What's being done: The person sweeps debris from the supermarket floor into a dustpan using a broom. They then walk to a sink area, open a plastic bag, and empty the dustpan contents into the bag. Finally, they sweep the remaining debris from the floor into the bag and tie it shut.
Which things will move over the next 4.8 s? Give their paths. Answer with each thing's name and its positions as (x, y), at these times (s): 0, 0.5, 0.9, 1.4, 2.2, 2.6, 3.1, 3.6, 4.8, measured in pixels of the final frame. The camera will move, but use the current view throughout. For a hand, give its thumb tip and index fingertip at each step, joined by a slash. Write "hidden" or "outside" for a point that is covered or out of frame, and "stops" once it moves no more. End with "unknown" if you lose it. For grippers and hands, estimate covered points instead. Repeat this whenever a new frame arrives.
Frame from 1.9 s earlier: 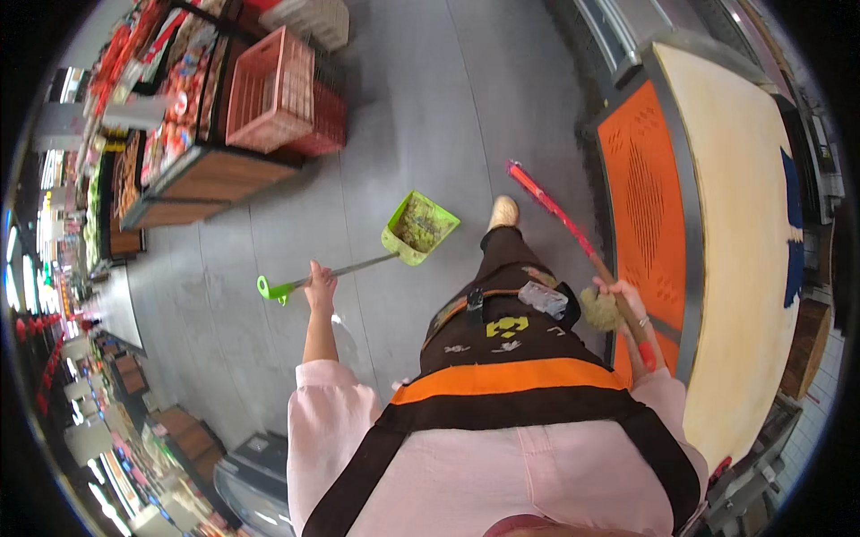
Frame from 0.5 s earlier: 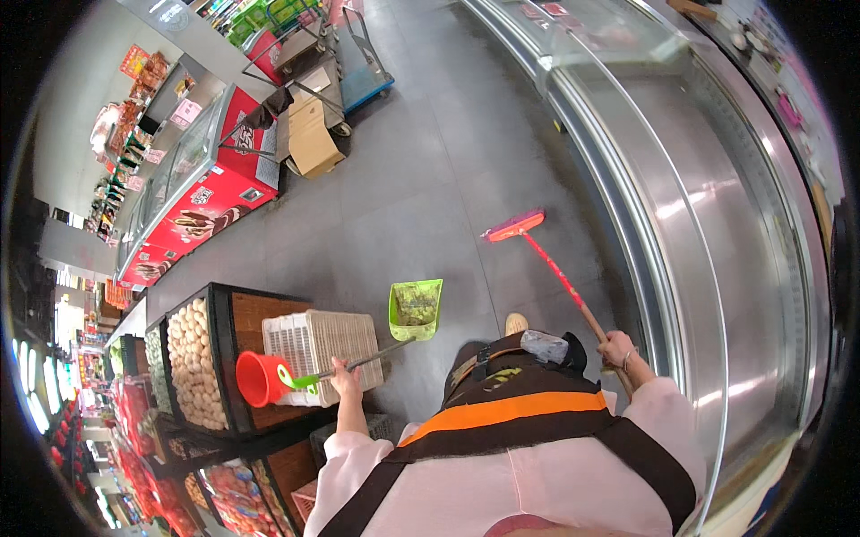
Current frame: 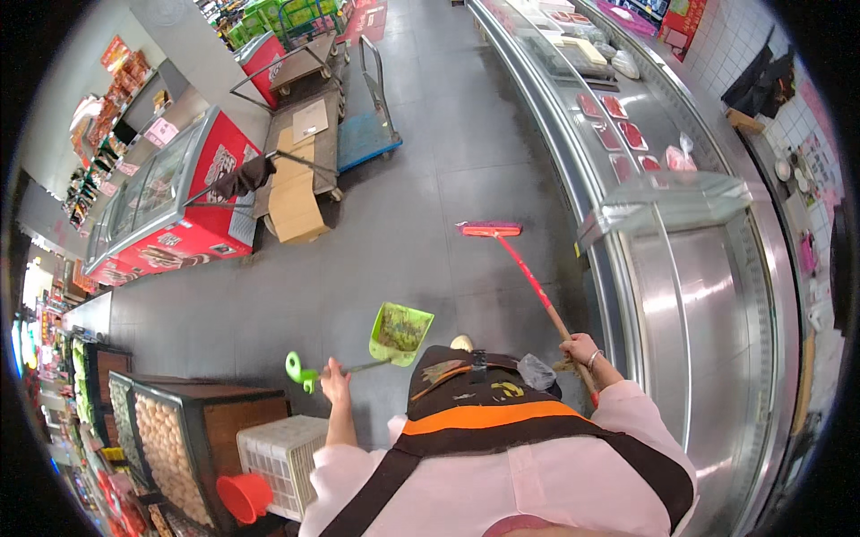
green long-handled dustpan: (399, 334) (440, 116) (440, 46) (423, 16) (390, 7) outside outside outside outside
red broom: (537, 290) (525, 151) (498, 89) (472, 53) (446, 13) outside outside outside outside
left hand: (332, 359)/(338, 364) (362, 125)/(366, 135) (377, 59)/(383, 65) (374, 17)/(378, 22) (358, 1)/(360, 5) outside outside outside outside
right hand: (561, 347)/(566, 350) (547, 187)/(550, 193) (509, 102)/(512, 107) (482, 61)/(486, 66) (448, 16)/(451, 19) (448, 1)/(449, 4) outside outside outside

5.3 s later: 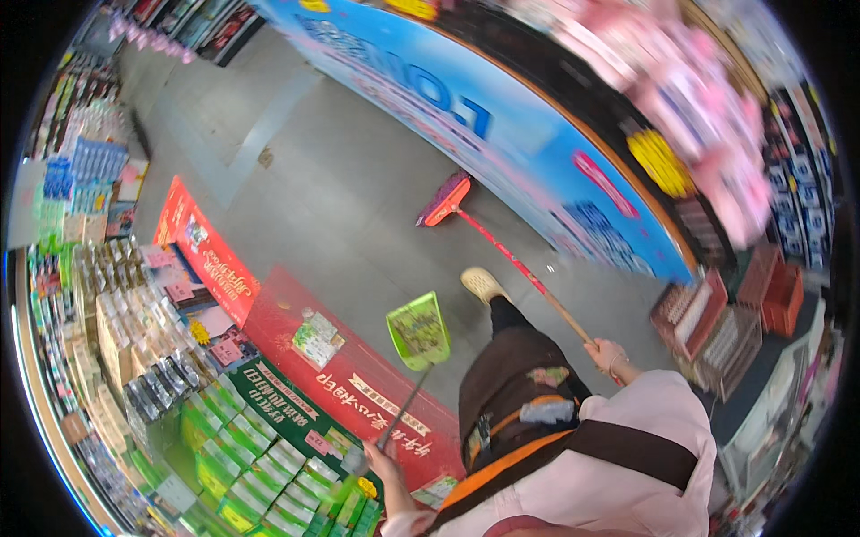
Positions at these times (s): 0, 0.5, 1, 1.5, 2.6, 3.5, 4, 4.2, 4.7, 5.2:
green long-handled dustpan: (418, 333) (444, 368) (486, 368) (509, 373) (625, 308) (710, 238) (756, 181) (765, 171) (772, 185) (779, 219)
red broom: (524, 271) (614, 394) (616, 414) (686, 377) (732, 267) (783, 257) (771, 273) (776, 272) (785, 251) (790, 252)
left hand: (364, 445)/(375, 441) (361, 431)/(368, 427) (374, 420)/(383, 414) (416, 457)/(421, 449) (577, 387)/(571, 389) (713, 255)/(702, 262) (758, 146)/(750, 147) (764, 124)/(757, 123) (779, 143)/(775, 141) (792, 196)/(789, 193)
right hand: (588, 346)/(594, 347) (636, 464)/(637, 464) (637, 469)/(640, 468) (714, 397)/(721, 391) (752, 301)/(752, 298) (792, 299)/(790, 306) (768, 308)/(761, 319) (774, 309)/(767, 317) (798, 240)/(796, 230) (793, 241)/(793, 236)

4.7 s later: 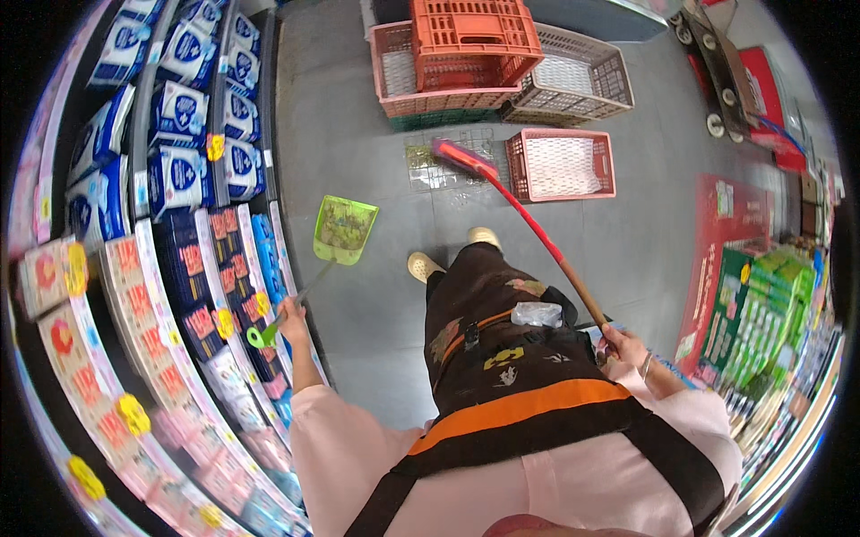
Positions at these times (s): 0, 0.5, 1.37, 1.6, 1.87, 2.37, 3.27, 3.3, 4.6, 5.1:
green long-handled dustpan: (344, 231) (356, 163) (361, 132) (359, 134) (354, 139) (359, 139) (367, 146) (367, 146) (375, 145) (359, 142)
red broom: (537, 231) (515, 205) (436, 174) (388, 190) (354, 199) (424, 183) (432, 230) (438, 228) (434, 211) (379, 244)
crumpled tan rag: hidden (500, 268) (384, 198) (333, 238) (312, 266) (381, 242) (373, 304) (381, 293) (404, 242) (360, 306)
left hand: (287, 299)/(291, 299) (285, 178)/(286, 183) (335, 139)/(334, 139) (331, 139)/(331, 141) (328, 141)/(325, 143) (326, 143)/(323, 143) (326, 148)/(324, 149) (327, 148)/(324, 150) (329, 146)/(328, 147) (320, 144)/(320, 145)
right hand: (604, 325)/(602, 346) (521, 239)/(513, 246) (403, 185)/(408, 188) (349, 218)/(369, 219) (327, 242)/(353, 233) (397, 215)/(411, 210) (395, 282)/(420, 269) (404, 273)/(427, 263) (408, 220)/(408, 230) (366, 272)/(366, 291)

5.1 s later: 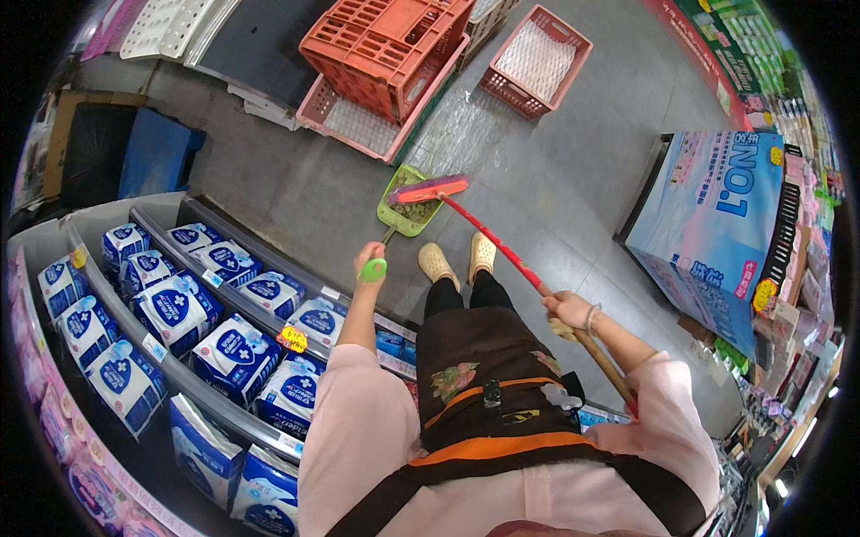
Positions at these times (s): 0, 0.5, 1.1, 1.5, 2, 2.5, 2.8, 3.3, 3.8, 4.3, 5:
red broom: (524, 268) (519, 201) (543, 230) (503, 187) (537, 217) (508, 269) (528, 280) (536, 200) (516, 267) (554, 216) (560, 258)
crumpled tan rag: (560, 326) (533, 253) (568, 296) (506, 230) (571, 291) (540, 333) (568, 364) (537, 244) (551, 319) (572, 261) (585, 337)
right hand: (543, 300)/(549, 310) (520, 251)/(528, 251) (557, 264)/(563, 275) (500, 210)/(505, 216) (557, 257)/(564, 270) (527, 300)/(531, 309) (569, 330)/(569, 346) (531, 224)/(530, 232) (532, 298)/(542, 304) (559, 242)/(565, 248) (579, 304)/(583, 314)

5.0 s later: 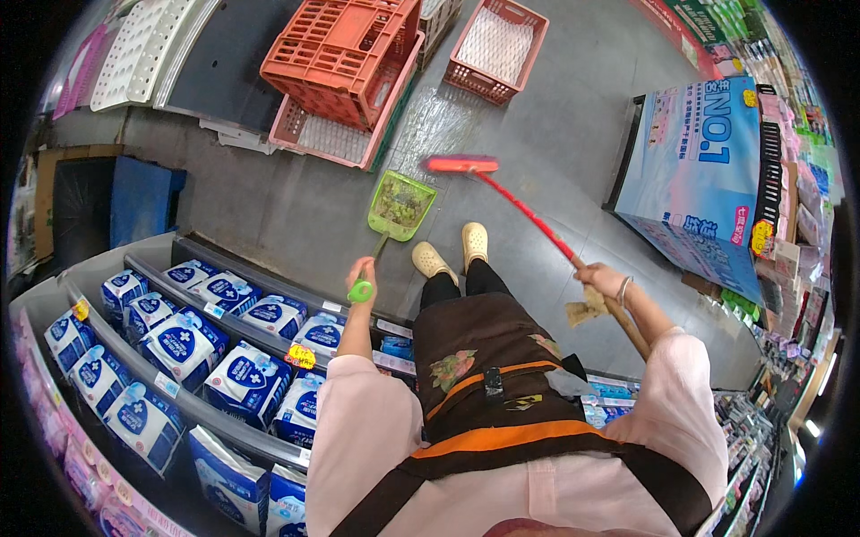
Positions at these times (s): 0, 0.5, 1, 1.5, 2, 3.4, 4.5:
green long-handled dustpan: (400, 207) (401, 214) (400, 211) (382, 237) (395, 228) (635, 5) outside
red broom: (548, 234) (512, 240) (534, 253) (523, 220) (507, 278) (703, 69) hidden
crumpled tan rag: (586, 307) (517, 283) (570, 321) (529, 257) (551, 342) (714, 121) hidden
left hand: (370, 262)/(370, 259) (367, 268)/(367, 266) (358, 270)/(359, 266) (338, 293)/(339, 289) (356, 277)/(357, 275) outside/(577, 4) outside
right hand: (575, 276)/(580, 285) (505, 259)/(508, 265) (558, 291)/(560, 302) (517, 236)/(519, 248) (535, 310)/(540, 320) (716, 103)/(716, 106) unknown

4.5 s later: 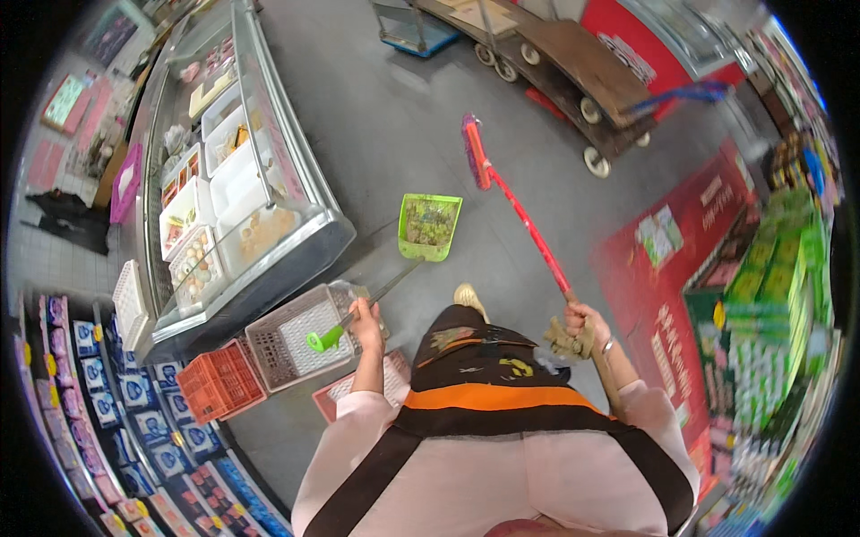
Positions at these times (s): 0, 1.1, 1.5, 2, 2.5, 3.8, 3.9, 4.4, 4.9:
green long-handled dustpan: (429, 227) (331, 29) outside outside outside outside outside stops
red broom: (540, 244) outside outside outside outside outside outside outside outside
crumpled tan rag: (568, 340) (409, 7) outside outside outside outside outside outside outside
left hand: (360, 299)/(363, 298) (291, 59)/(295, 61) (282, 13)/(284, 16) outside outside outside outside stops
right hand: (574, 300)/(578, 305) outside outside outside outside outside outside outside outside

